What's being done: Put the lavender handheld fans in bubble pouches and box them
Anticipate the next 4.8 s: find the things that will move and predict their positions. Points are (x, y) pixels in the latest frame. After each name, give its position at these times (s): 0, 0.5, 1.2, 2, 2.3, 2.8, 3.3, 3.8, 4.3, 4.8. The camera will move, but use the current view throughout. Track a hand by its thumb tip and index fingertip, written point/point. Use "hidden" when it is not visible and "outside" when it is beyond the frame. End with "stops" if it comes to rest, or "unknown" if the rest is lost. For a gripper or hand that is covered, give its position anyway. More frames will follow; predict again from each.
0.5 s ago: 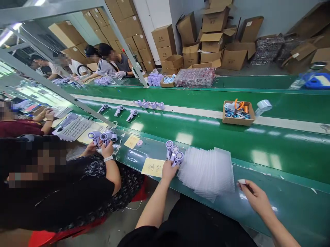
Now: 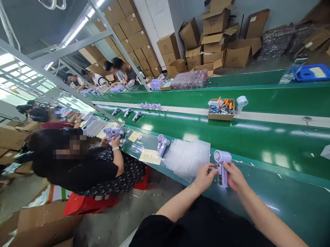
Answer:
lavender handheld fan: (222, 167) (230, 196) (218, 198) (220, 213) (221, 210) (231, 204) (263, 225) (266, 233) (275, 215) outside
clear bubble pouch: (203, 155) (207, 156) (216, 161) (215, 169) (209, 180) (238, 187) (259, 195) (260, 196) (262, 210) (312, 207)
left hand: (214, 170)/(211, 165) (206, 168)/(207, 169) (208, 176)/(212, 179) (217, 200)/(218, 199) (216, 192)/(219, 194) (234, 192)/(241, 190) (260, 215)/(260, 208) (263, 223)/(280, 243) (266, 201)/(278, 198) (304, 233)/outside
right hand: (224, 163)/(223, 160) (225, 186)/(224, 183) (214, 185)/(219, 183) (219, 192)/(227, 192) (221, 198)/(224, 198) (241, 197)/(243, 194) (275, 216)/(272, 216) (276, 229)/(273, 226) (298, 237)/(299, 237) outside

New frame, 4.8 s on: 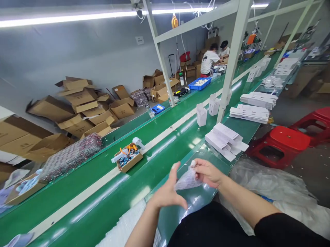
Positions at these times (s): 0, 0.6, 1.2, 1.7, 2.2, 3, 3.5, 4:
lavender handheld fan: (189, 180) (181, 176) (172, 181) (179, 166) (185, 166) hidden hidden hidden
clear bubble pouch: (188, 180) (180, 175) (171, 182) (178, 162) (185, 165) (185, 149) hidden hidden
white fan box: (230, 136) (203, 157) (184, 172) (186, 178) (185, 166) (183, 153) hidden hidden
left hand: (190, 204)/(182, 164) (173, 173)/(171, 175) (167, 187)/(165, 185) (177, 169)/(174, 168) (180, 173)/(177, 165) (183, 182)/(177, 176) outside outside

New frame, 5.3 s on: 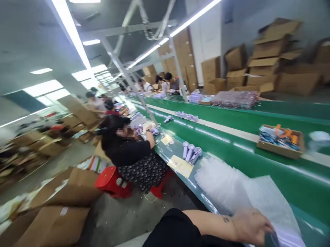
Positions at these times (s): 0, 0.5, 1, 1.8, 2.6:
clear bubble pouch: (269, 206) (281, 208) (293, 211) outside outside

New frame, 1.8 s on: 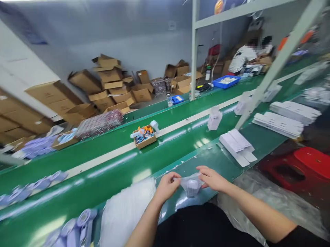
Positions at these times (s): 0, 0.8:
lavender handheld fan: (192, 186) (192, 161)
clear bubble pouch: (191, 185) (188, 165)
white fan box: (239, 142) (226, 148)
left hand: (183, 184)/(182, 179) (189, 154)/(186, 154)
right hand: (197, 178)/(199, 180) (226, 155)/(229, 156)

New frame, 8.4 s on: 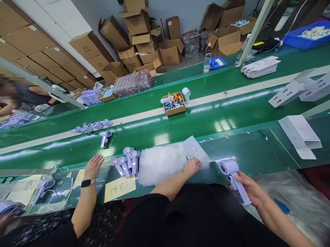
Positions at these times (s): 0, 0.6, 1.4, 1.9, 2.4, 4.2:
lavender handheld fan: (235, 180) (228, 180) (226, 181) (252, 151) (246, 140) (252, 136)
clear bubble pouch: (196, 151) (203, 156) (217, 164) (250, 147) (245, 140) (251, 135)
left hand: (202, 161)/(201, 162) (214, 169)/(217, 170) (215, 173)/(218, 174) (247, 159)/(247, 146) (238, 134)/(231, 134) (248, 136)/(245, 131)
right hand: (230, 176)/(229, 169) (222, 170)/(222, 164) (230, 176)/(235, 178) (267, 144)/(265, 147) (298, 131)/(298, 136) unknown

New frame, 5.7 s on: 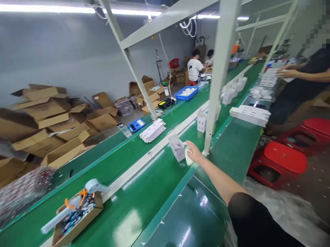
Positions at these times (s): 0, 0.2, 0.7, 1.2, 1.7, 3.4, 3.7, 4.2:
white fan box: (177, 148) (171, 138) stops
stack of flat white box blanks: (250, 115) (250, 115) (250, 115) (250, 115) (249, 114) (233, 143) stops
white marker pen: hidden hidden hidden hidden hidden (251, 125) (249, 135) (241, 132)
right hand: (186, 156)/(182, 149) outside unknown

